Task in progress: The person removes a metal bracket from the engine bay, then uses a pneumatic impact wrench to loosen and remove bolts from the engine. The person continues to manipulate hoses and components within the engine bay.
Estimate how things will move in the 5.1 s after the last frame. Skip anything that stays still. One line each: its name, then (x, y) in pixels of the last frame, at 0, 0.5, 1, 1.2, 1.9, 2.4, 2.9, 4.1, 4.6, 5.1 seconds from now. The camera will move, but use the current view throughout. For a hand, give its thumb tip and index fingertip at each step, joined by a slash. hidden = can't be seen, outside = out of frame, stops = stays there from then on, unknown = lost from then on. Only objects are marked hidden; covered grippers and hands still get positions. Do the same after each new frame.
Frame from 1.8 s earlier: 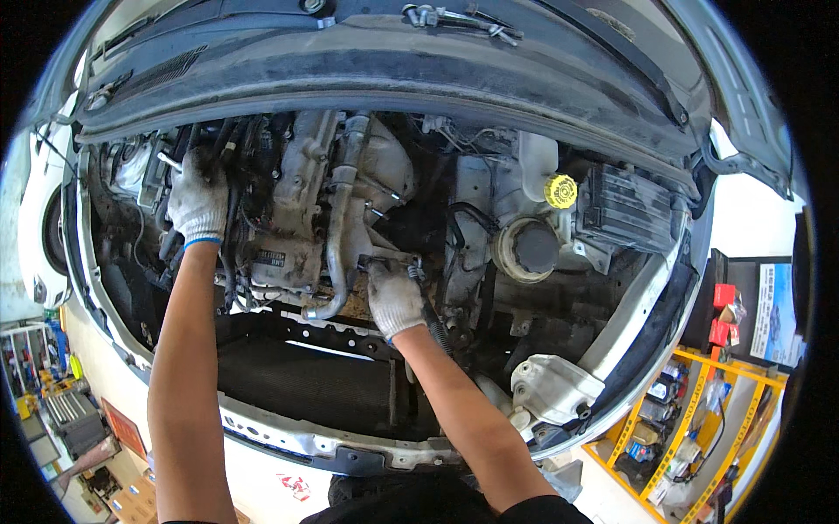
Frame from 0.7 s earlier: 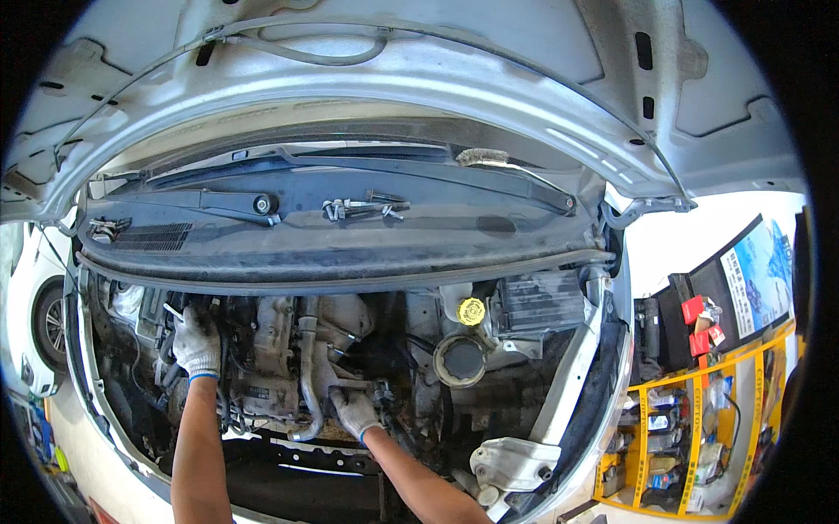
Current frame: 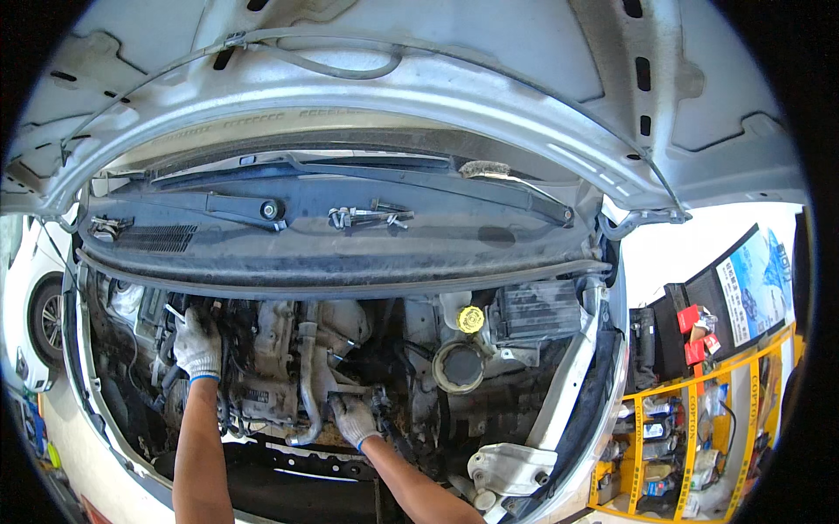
slim metal socket wrench: (176, 313) (175, 312) (174, 312) (174, 313) (172, 306) outside outside hidden hidden hidden
left hand: (207, 319)/(194, 316) (205, 318)/(191, 316) (205, 315)/(194, 316) (204, 317)/(190, 312) (209, 320)/(200, 310) outside outside outside outside outside
right hand: (330, 397)/(336, 402) (328, 396)/(335, 401) (325, 399)/(332, 404) (329, 395)/(333, 405) (375, 441)/(371, 439) outside outside unknown

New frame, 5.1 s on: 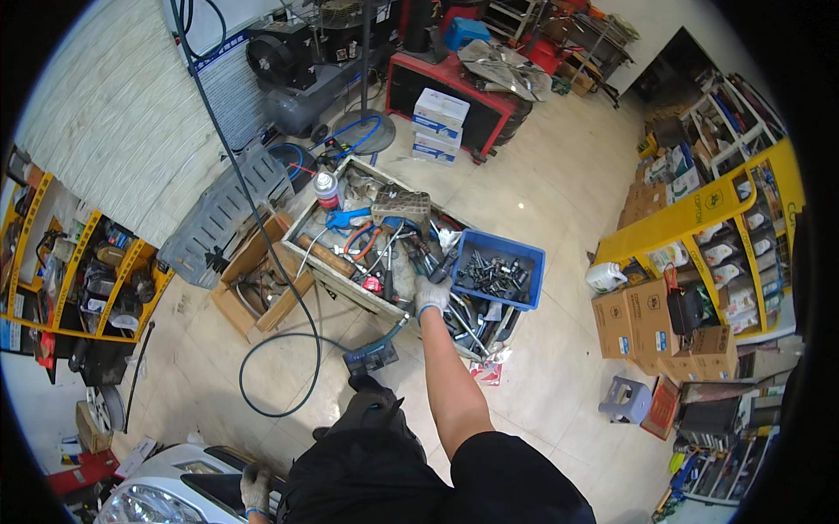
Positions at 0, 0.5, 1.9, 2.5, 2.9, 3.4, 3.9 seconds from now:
black pneumatic impact wrench: (440, 271) (269, 366) (227, 461) (221, 462) (224, 472) (232, 473) (213, 459)
blue-green air hose: (319, 338) (321, 347) (320, 375) (319, 371) (313, 370) (311, 368) (227, 395)
left hand: (264, 469)/(262, 467) (262, 397)/(252, 380) (225, 444)/(231, 447) (228, 447)/(233, 446) (230, 454)/(239, 461) (240, 459)/(241, 461) (223, 439)/(214, 448)
right hand: (421, 279)/(438, 275) (281, 384)/(284, 346) (465, 337)/(464, 334) (449, 313)/(460, 308) (448, 277)/(452, 275) (416, 296)/(419, 295) (245, 441)/(230, 434)

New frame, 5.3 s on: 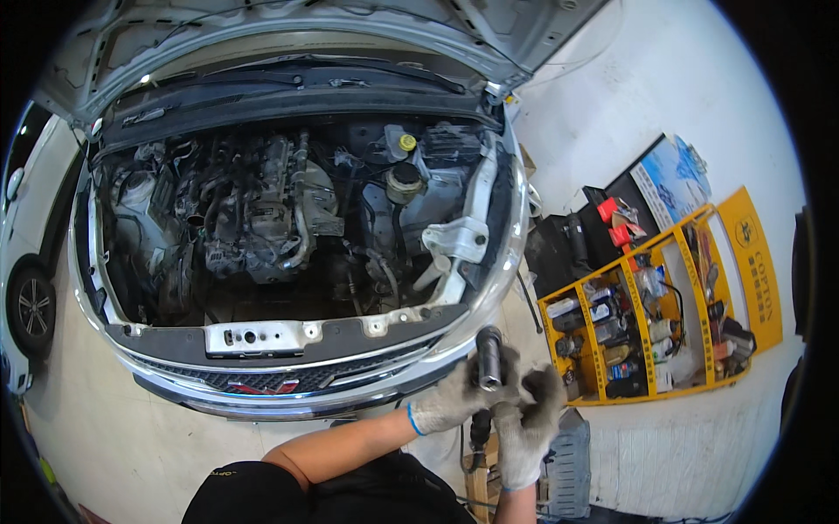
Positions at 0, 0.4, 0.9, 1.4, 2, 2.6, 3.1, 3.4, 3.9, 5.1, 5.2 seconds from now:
black pneumatic impact wrench: (486, 386) (394, 322) (350, 292) (343, 244) stops
chrome deep socket: (489, 364) (361, 302) (339, 257) (328, 233) (330, 235) (328, 233) stops
blue-green air hose: (467, 465) (433, 416) (404, 372) (385, 341) (375, 341) (373, 340) (361, 340) (362, 335) stops
left hand: (510, 397)/(508, 357) (372, 302)/(359, 275) (335, 256)/(323, 265) (247, 88)/(232, 94) (248, 87)/(233, 93) (249, 88)/(236, 94) (241, 90)/(225, 95) (242, 90)/(226, 93) stops
right hand: (496, 405)/(538, 368) (383, 354)/(403, 320) (349, 308)/(366, 284) (332, 250)/(353, 253) (333, 254)/(343, 261) (331, 253)/(348, 256) (328, 257)/(345, 260) stops

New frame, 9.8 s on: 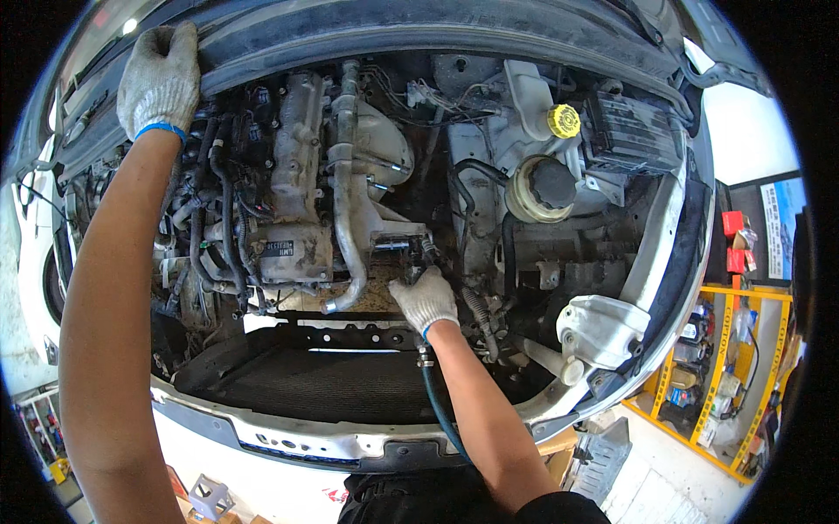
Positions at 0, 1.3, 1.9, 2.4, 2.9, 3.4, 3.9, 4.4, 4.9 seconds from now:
black pneumatic impact wrench: (416, 262) (418, 199) (416, 202) (415, 202) (415, 201) (421, 261) (412, 261) (412, 310) (405, 282)
chrome deep socket: (392, 245) (388, 179) (385, 180) (384, 181) (385, 179) (388, 237) stops
blue-green air hose: (439, 413) (449, 391) (438, 396) (438, 396) (437, 395) (444, 429) (429, 429) (426, 428) (407, 391)
left hand: (190, 27)/(174, 34) (185, 22)/(173, 43) (183, 23)/(171, 43) (185, 22)/(174, 41) (185, 23)/(171, 43) (184, 29)/(162, 34) (174, 35)/(158, 37) (189, 26)/(168, 40) (185, 41)/(175, 55)
right hand: (398, 284)/(424, 280) (403, 218)/(429, 217) (399, 220)/(422, 218) (394, 223)/(420, 215) (396, 220)/(420, 217) (400, 286)/(424, 279) (387, 287)/(412, 274) (411, 266)/(396, 276) (412, 243)/(392, 250)

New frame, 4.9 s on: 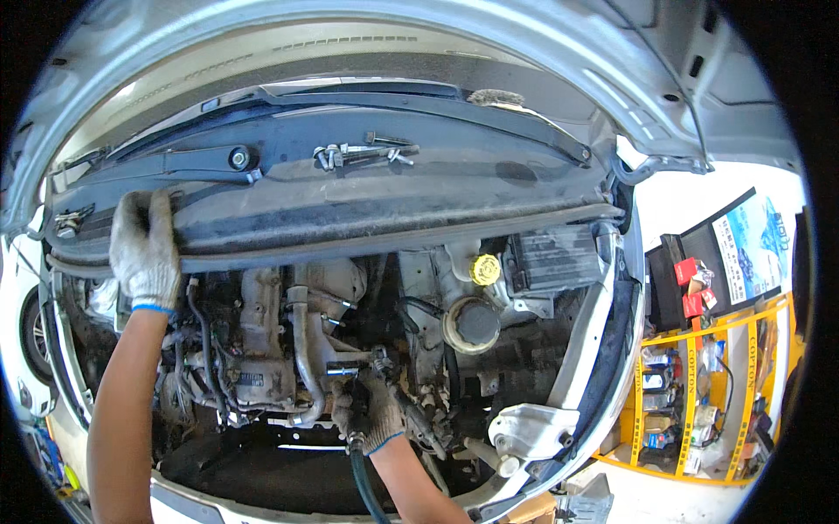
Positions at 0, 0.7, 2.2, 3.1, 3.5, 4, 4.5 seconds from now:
black pneumatic impact wrench: (358, 403) (367, 425) (361, 415) (354, 417) (358, 422) (347, 402) (376, 416)
chrome deep socket: (341, 372) (350, 380) (344, 365) (344, 369) (346, 370) (346, 369) (370, 361)
blue-green air hose: (366, 489) (384, 510) (385, 508) (372, 505) (368, 505) (350, 495) (378, 523)
left hand: (161, 193)/(153, 199) (163, 188)/(154, 193) (151, 186)/(138, 177) (156, 186)/(142, 188) (159, 189)/(150, 194) stops
right hand: (362, 371)/(346, 378) (365, 397)/(355, 405) (358, 384)/(348, 392) (352, 386)/(344, 397) (355, 400)/(347, 402) (359, 378)/(347, 381) (378, 396)/(369, 400)

